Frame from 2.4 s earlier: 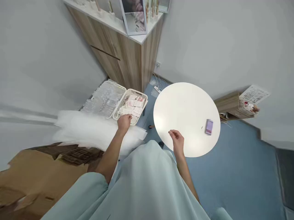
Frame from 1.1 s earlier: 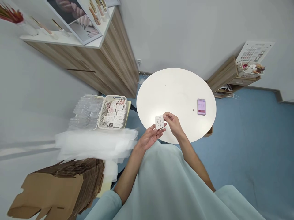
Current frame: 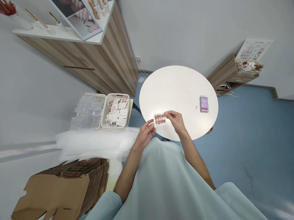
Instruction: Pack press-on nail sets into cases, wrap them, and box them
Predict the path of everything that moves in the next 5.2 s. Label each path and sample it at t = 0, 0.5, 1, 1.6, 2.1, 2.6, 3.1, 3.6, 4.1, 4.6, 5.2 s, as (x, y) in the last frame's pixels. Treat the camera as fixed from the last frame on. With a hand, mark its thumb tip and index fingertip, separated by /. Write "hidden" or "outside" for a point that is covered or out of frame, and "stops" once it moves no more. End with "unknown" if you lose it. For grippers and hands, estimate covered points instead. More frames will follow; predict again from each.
white card of brown press-on nails: (160, 119) (156, 118) (157, 116) (160, 118) (157, 116) (160, 119) (163, 119) (163, 123) (156, 123) stops
left hand: (155, 123)/(155, 121) (156, 123)/(156, 119) (156, 121)/(151, 116) (156, 121)/(162, 119) (159, 122)/(155, 116) (158, 123)/(155, 120) (160, 123)/(157, 121) (162, 124)/(159, 123) (151, 127)/(147, 124) (138, 125)/(136, 122) (98, 122)/(96, 119)
right hand: (164, 112)/(164, 116) (160, 113)/(160, 115) (162, 112)/(162, 115) (164, 112)/(163, 116) (163, 114)/(163, 116) (166, 114)/(166, 117) (164, 120)/(166, 111) (163, 126)/(160, 116) (155, 125)/(153, 116) (153, 125)/(152, 116) (123, 116)/(123, 107)

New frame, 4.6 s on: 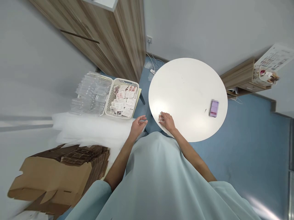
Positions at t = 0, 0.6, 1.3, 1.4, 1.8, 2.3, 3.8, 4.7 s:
clear hinged plastic case: hidden hidden hidden hidden (85, 103) (155, 112) (173, 127) (166, 122)
left hand: (148, 121)/(146, 116) (105, 110)/(102, 106) (85, 101)/(69, 97) (85, 101)/(68, 97) (95, 105)/(73, 92) (156, 118)/(146, 102) (177, 135)/(175, 120) (164, 124)/(164, 114)
right hand: (160, 121)/(160, 112) (134, 109)/(135, 99) (118, 108)/(119, 97) (119, 108)/(120, 98) (123, 111)/(124, 99) (159, 119)/(160, 106) (171, 137)/(170, 120) (173, 129)/(170, 118)

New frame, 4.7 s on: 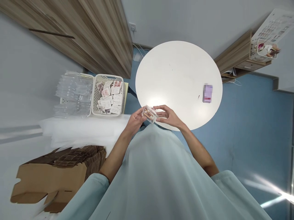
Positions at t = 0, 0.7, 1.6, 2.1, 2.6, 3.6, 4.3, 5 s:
white card of brown press-on nails: hidden hidden (153, 111) (153, 111) (163, 101) (160, 116) (157, 122) (157, 116)
clear hinged plastic case: (150, 114) (154, 115) (136, 119) (141, 117) (153, 113) (160, 116) (157, 121) (157, 116)
left hand: (147, 116)/(149, 106) (149, 113)/(148, 104) (133, 119)/(130, 111) (138, 118)/(136, 109) (149, 114)/(149, 106) (155, 115)/(155, 105) (152, 121)/(153, 111) (151, 114)/(152, 108)
right hand: (156, 120)/(155, 110) (161, 102)/(163, 106) (155, 115)/(155, 109) (157, 111)/(156, 109) (169, 102)/(170, 101) (164, 114)/(163, 112) (160, 100)/(162, 105) (163, 109)/(164, 108)

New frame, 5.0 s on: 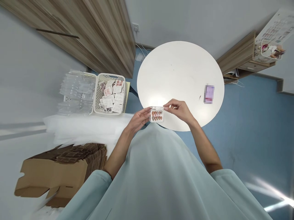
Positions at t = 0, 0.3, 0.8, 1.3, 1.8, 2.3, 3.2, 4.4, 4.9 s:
white card of brown press-on nails: (157, 116) (159, 112) (158, 110) (154, 110) (151, 108) (152, 109) hidden (151, 111) (151, 111)
clear hinged plastic case: (157, 115) (159, 112) (158, 110) (154, 109) (151, 108) (152, 109) stops
white foam wrapping sheet: hidden hidden hidden hidden hidden hidden hidden (100, 136) (128, 113)
left hand: (151, 113)/(153, 108) (152, 109)/(154, 105) (153, 109)/(154, 102) (151, 114)/(149, 109) (148, 112)/(145, 109) (149, 112)/(148, 111) (127, 121)/(126, 118) (92, 134)/(95, 130) (124, 114)/(124, 110)
right hand: (164, 108)/(164, 108) (163, 119)/(166, 116) (162, 115)/(165, 119) (158, 114)/(160, 117) (153, 112)/(156, 115) (155, 113)/(155, 117) (136, 118)/(143, 119) (92, 130)/(94, 128) (134, 108)/(134, 107)

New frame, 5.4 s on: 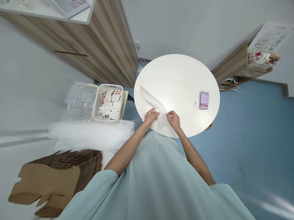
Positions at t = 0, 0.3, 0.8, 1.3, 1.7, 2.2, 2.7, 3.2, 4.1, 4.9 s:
white card of brown press-on nails: (147, 118) (147, 118) (147, 118) (147, 118) (147, 117) (147, 117) (150, 117) (170, 119) (172, 118) hidden
clear hinged plastic case: (146, 117) (146, 117) (146, 117) (146, 117) (146, 117) (147, 117) (150, 117) (170, 119) stops
white foam wrapping sheet: (156, 108) (165, 107) (165, 108) (168, 106) (168, 106) (171, 105) (176, 107) (175, 111) (177, 108) (172, 106)
left hand: (160, 113)/(158, 108) (164, 116)/(162, 111) (168, 116)/(166, 117) (164, 114)/(160, 110) (159, 112)/(153, 106) (148, 119)/(148, 112) (147, 121)/(151, 113) (166, 122)/(171, 114) (170, 122)/(173, 114) (167, 118)/(166, 119)
right hand: (167, 114)/(168, 115) (170, 118)/(172, 120) (169, 116)/(170, 117) (175, 112)/(176, 114) (178, 114)/(179, 116) (181, 115)/(182, 117) (186, 119)/(187, 121) (187, 115)/(187, 116) (183, 121)/(182, 122) (168, 121)/(169, 123)

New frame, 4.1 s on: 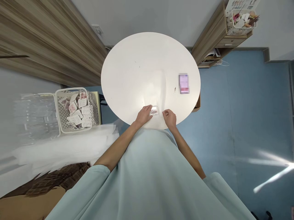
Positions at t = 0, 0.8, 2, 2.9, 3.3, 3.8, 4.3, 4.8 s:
clear hinged plastic case: (154, 111) (153, 111) (153, 113) (151, 106) (152, 105) (152, 107) hidden hidden
white foam wrapping sheet: (155, 100) (150, 99) (151, 98) (150, 96) (150, 94) (150, 96) (148, 103) (148, 101)
left hand: (151, 116)/(153, 106) (147, 112)/(147, 114) (148, 120)/(154, 113) (148, 109)/(143, 103) (147, 106)/(142, 101) (149, 109)/(151, 104) (150, 118)/(148, 112) (146, 109)/(144, 109)
right hand: (164, 112)/(163, 113) (149, 116)/(150, 117) (156, 114)/(157, 115) (155, 109)/(156, 107) (155, 107)/(157, 106) (154, 112)/(151, 104) (152, 117)/(153, 112) (153, 106)/(154, 107)

